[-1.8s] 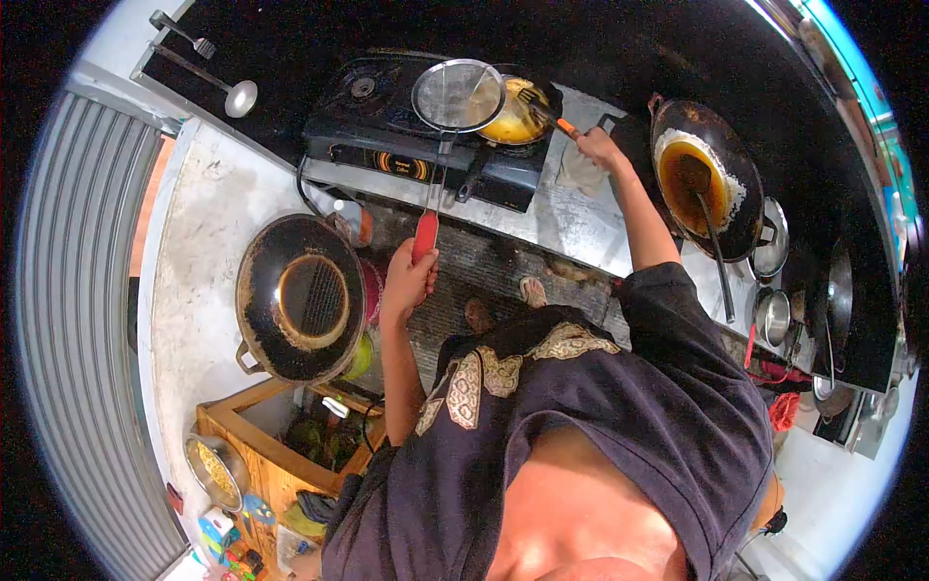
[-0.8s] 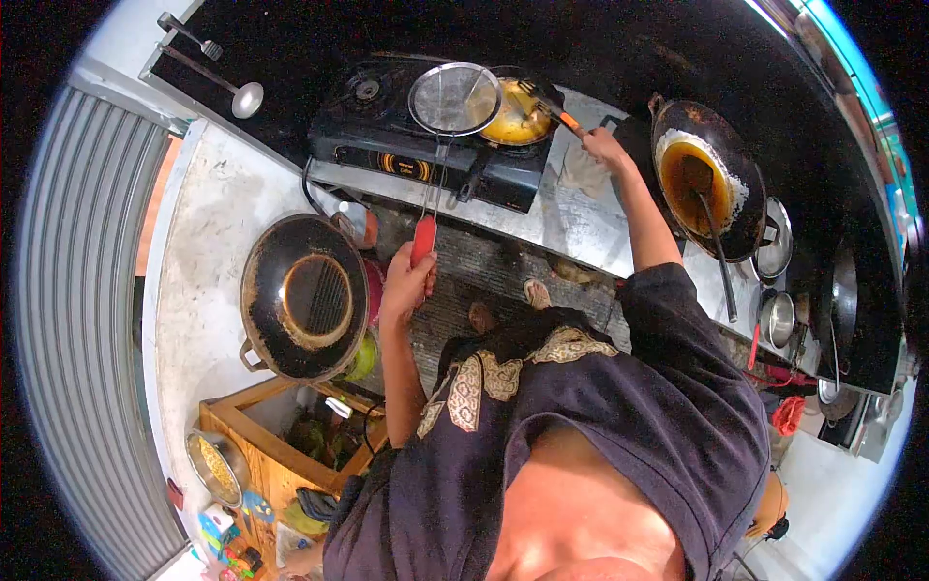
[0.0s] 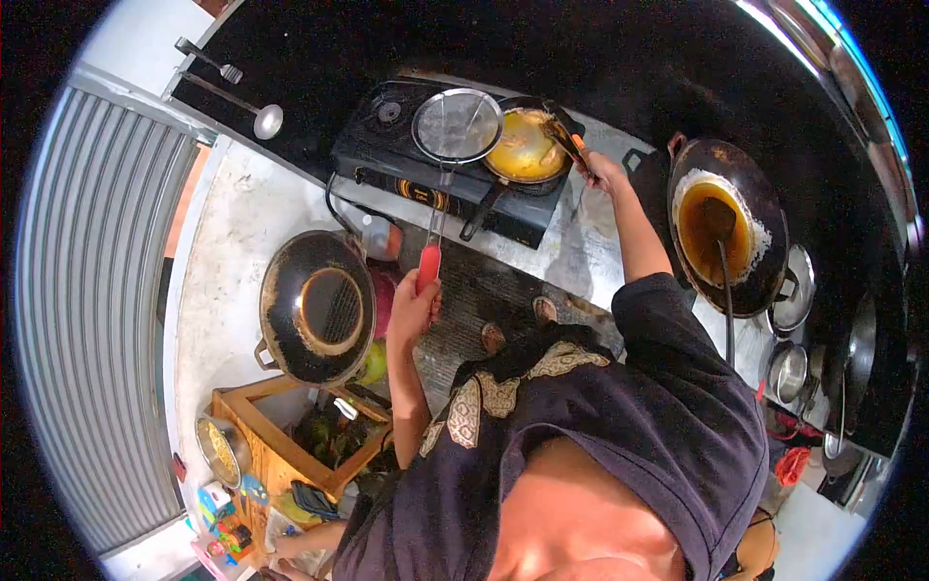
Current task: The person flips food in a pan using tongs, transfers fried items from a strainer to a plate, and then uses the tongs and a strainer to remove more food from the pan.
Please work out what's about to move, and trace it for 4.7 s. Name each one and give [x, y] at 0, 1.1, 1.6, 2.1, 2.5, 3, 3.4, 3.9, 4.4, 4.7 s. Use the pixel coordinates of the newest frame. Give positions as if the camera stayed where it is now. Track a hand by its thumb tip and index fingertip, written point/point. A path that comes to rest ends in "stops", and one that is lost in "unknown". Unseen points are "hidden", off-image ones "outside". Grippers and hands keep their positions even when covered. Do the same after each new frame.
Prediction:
small mesh strainer with red handle: [456, 134] [482, 126] [483, 124] [487, 122] [482, 118] [480, 123] [480, 125] [477, 136] [482, 143] [484, 143]
metal tongs with orange grips: [569, 142] [590, 133] [573, 134] [570, 130] [564, 146] [561, 147] [564, 145] [584, 146] [586, 149] [578, 150]
left hand: [440, 281]/[435, 284] [471, 267]/[467, 270] [472, 269]/[469, 273] [475, 268]/[471, 271] [472, 264]/[470, 267] [470, 268]/[467, 272] [469, 269]/[465, 272] [465, 271]/[461, 275] stops
right hand: [580, 143]/[580, 165] [634, 157]/[624, 125] [608, 158]/[610, 132] [598, 146]/[602, 126] [595, 163]/[595, 149] [589, 160]/[589, 139] [591, 160]/[595, 144] [604, 154]/[604, 165] [605, 159]/[605, 169] [597, 161]/[602, 175]

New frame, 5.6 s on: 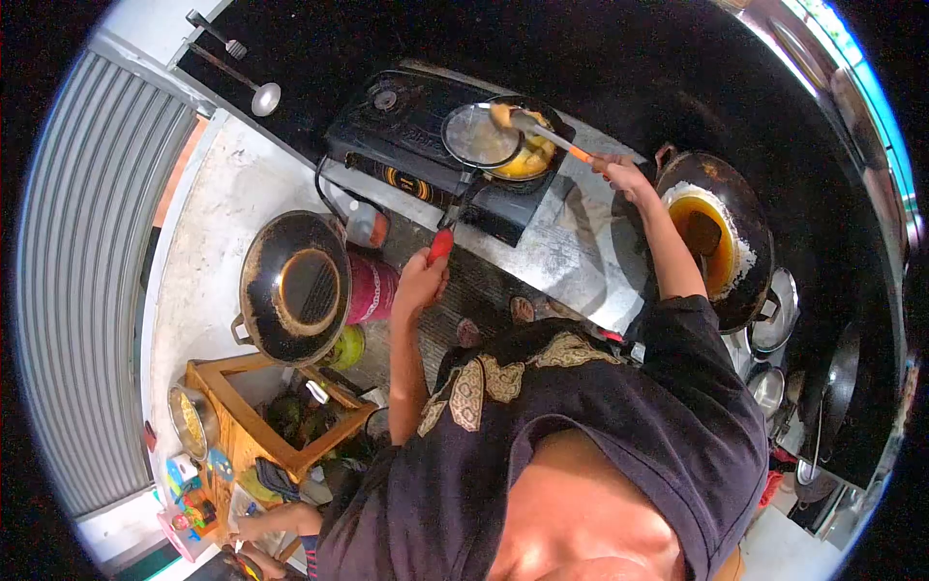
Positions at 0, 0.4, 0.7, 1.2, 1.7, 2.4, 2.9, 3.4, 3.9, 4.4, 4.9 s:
small mesh strainer with red handle: [479, 142] [486, 132] [476, 129] [473, 122] [469, 125] [473, 129] [474, 133] [476, 137] [490, 135] [462, 133] [467, 140]
metal tongs with orange grips: [559, 142] [558, 139] [586, 138] [574, 150] [555, 144] [572, 146] [573, 148] [580, 132] [549, 135] [580, 161] [571, 159]
golden fried food piece: [501, 115] [489, 129] [476, 128] [474, 121] [470, 124] [474, 128] [474, 130] [479, 136] [491, 136] [465, 133] [470, 141]
golden fried food piece: hidden hidden [532, 116] [532, 116] [532, 116] [532, 116] [536, 124] [534, 97] [496, 124] [465, 125] [471, 134]
right hand: [589, 161]/[589, 161] [593, 161]/[597, 139] [607, 156]/[603, 168] [587, 161]/[588, 175] [568, 157]/[574, 159] [596, 172]/[601, 152] [596, 175]/[602, 155] [596, 162]/[604, 151] [580, 158]/[584, 157] [604, 165]/[613, 180] [585, 162]/[592, 178]

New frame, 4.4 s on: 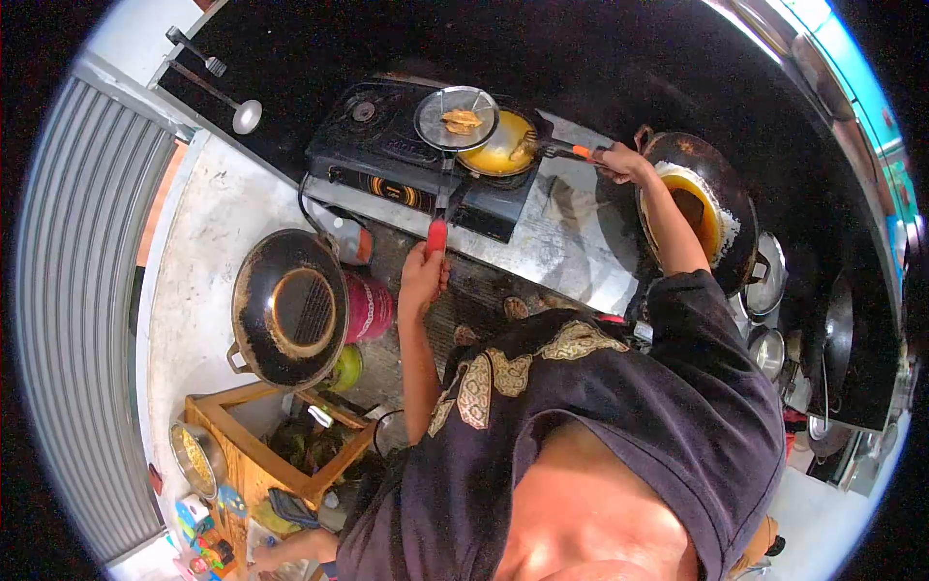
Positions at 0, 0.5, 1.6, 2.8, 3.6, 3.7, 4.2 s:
small mesh strainer with red handle: [454, 128] [460, 134] [464, 136] [471, 132] [478, 131] [481, 129] [494, 132]
metal tongs with orange grips: [566, 148] [556, 148] [554, 140] [556, 123] [554, 119] [549, 120] [539, 108]
golden fried food piece: [457, 128] [463, 136] [465, 137] [473, 134] [480, 132] [482, 131] [498, 132]
golden fried food piece: [460, 118] [467, 125] [473, 127] [480, 123] [487, 121] [490, 119] [507, 122]
golden fried food piece: [521, 148] [519, 147] [518, 129] [515, 97] [512, 91] [496, 97] [496, 117]
left hand: [441, 250]/[442, 254] [436, 255]/[435, 259] [440, 254]/[441, 260] [447, 251]/[445, 254] [456, 250]/[456, 253] [458, 250]/[458, 253] [478, 263]/[477, 266]
right hand: [589, 149]/[599, 163] [570, 149]/[578, 164] [572, 155]/[577, 153] [575, 144]/[580, 139] [575, 144]/[580, 134] [570, 141]/[574, 129] [565, 126]/[564, 111]

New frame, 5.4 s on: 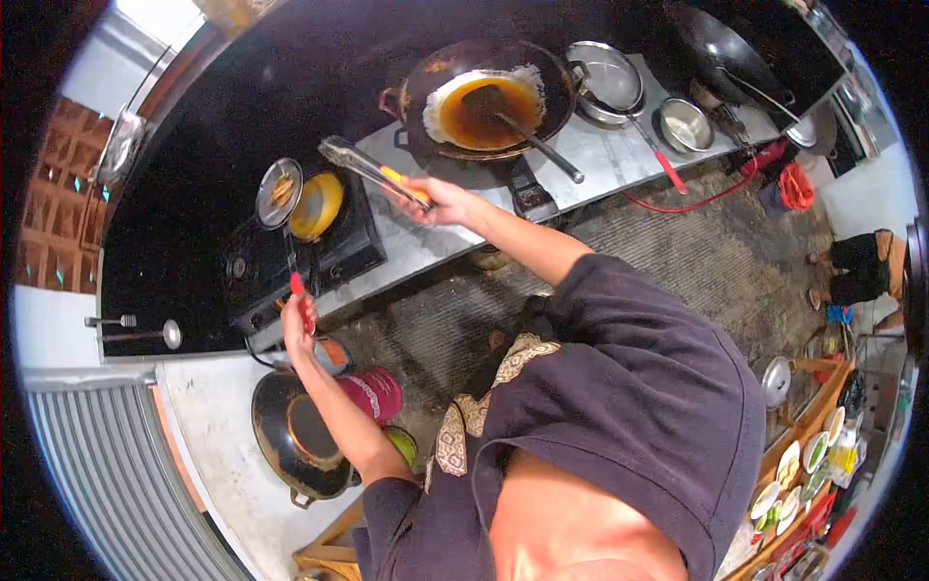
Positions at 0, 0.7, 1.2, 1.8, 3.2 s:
small mesh strainer with red handle: [280, 200] [527, 24] [658, 54] [625, 63] [685, 89]
metal tongs with orange grips: [374, 171] [712, 100] [681, 101] [649, 93] [660, 99]
golden fried food piece: [280, 196] [530, 22] [658, 53] [624, 60] [680, 89]
golden fried food piece: [280, 189] [532, 16] [659, 49] [624, 56] [682, 85]
golden fried food piece: [285, 182] [537, 9] [661, 46] [626, 52] [687, 82]
left hand: [297, 291]/[302, 297] [502, 159]/[494, 158] [657, 119]/[659, 125] [652, 137]/[649, 141] [696, 165]/[690, 162]
right hand: [402, 178]/[386, 191] [726, 141]/[709, 141] [683, 126]/[676, 134] [645, 104]/[639, 115] [710, 190]/[704, 196]

